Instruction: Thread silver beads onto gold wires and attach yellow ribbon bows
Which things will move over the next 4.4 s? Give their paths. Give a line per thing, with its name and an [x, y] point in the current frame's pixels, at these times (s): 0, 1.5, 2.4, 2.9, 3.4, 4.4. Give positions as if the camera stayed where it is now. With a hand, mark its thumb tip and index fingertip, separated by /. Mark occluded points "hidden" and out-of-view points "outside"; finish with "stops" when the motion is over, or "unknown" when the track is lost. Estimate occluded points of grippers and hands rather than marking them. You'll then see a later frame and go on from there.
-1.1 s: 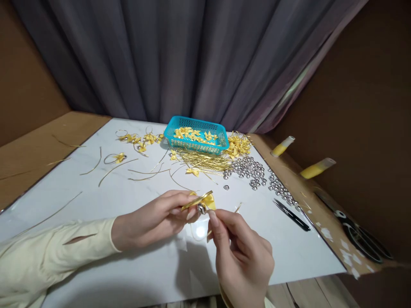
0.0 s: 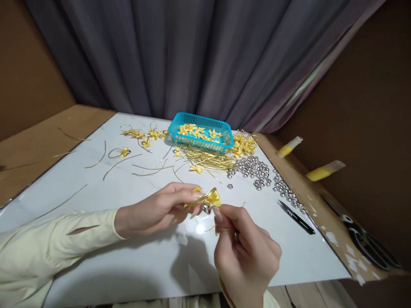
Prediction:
yellow ribbon bow with gold wire and silver bead: [207, 199] [208, 202] [210, 202] [210, 200] [210, 207] [210, 206]
left hand: [205, 193]/[193, 211] [205, 199]/[196, 221] [206, 196]/[200, 222] [205, 196]/[200, 220] [205, 207]/[196, 229] [207, 206]/[198, 227]
right hand: [226, 215]/[215, 219] [215, 213]/[209, 227] [216, 212]/[206, 221] [216, 213]/[204, 214] [232, 224]/[218, 226] [223, 216]/[211, 226]

